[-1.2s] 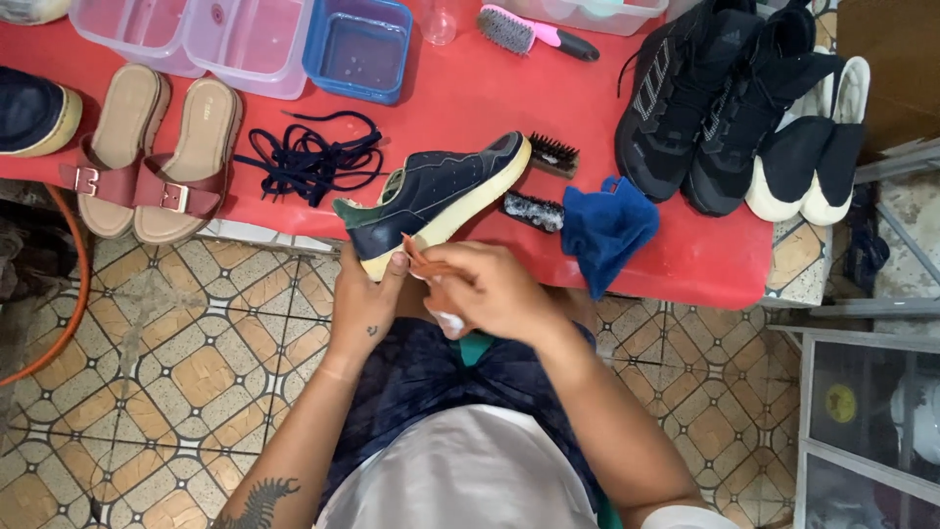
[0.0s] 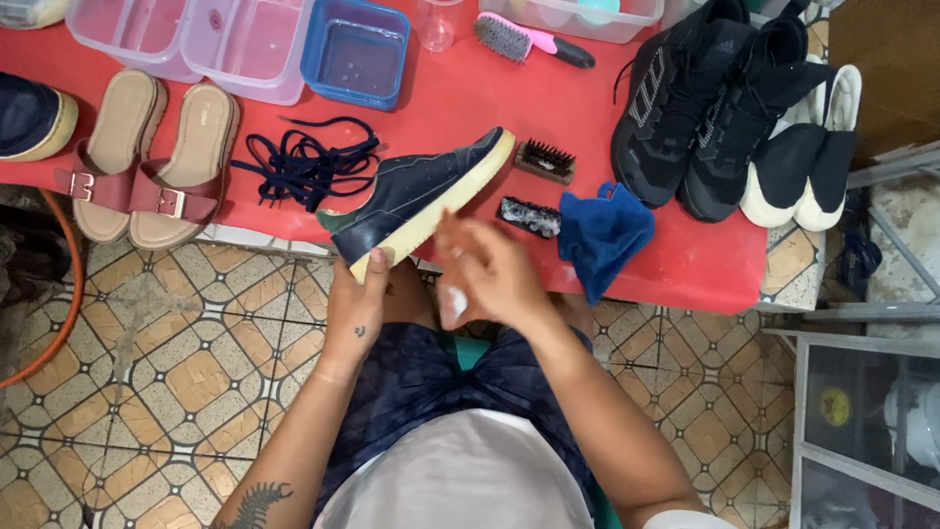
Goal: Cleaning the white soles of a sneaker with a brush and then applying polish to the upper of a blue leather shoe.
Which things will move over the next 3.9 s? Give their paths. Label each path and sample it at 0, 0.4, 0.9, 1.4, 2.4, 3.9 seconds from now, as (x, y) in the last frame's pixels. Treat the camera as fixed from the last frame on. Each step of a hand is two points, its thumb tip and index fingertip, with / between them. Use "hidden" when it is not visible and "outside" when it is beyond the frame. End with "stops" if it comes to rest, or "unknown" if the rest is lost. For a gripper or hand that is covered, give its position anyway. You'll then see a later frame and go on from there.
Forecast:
orange cloth: (449, 282) (469, 242) (467, 227) (395, 252) (519, 277) (677, 256)
left hand: (386, 234)/(364, 239) (401, 242)/(365, 240) (395, 245)/(368, 243) (392, 239)/(369, 239) (387, 231)/(368, 238) (397, 265)/(372, 245)
right hand: (454, 255)/(450, 222) (476, 232)/(467, 206) (470, 242)/(453, 214) (413, 271)/(393, 256) (539, 249)/(514, 220) (545, 226)/(560, 203)

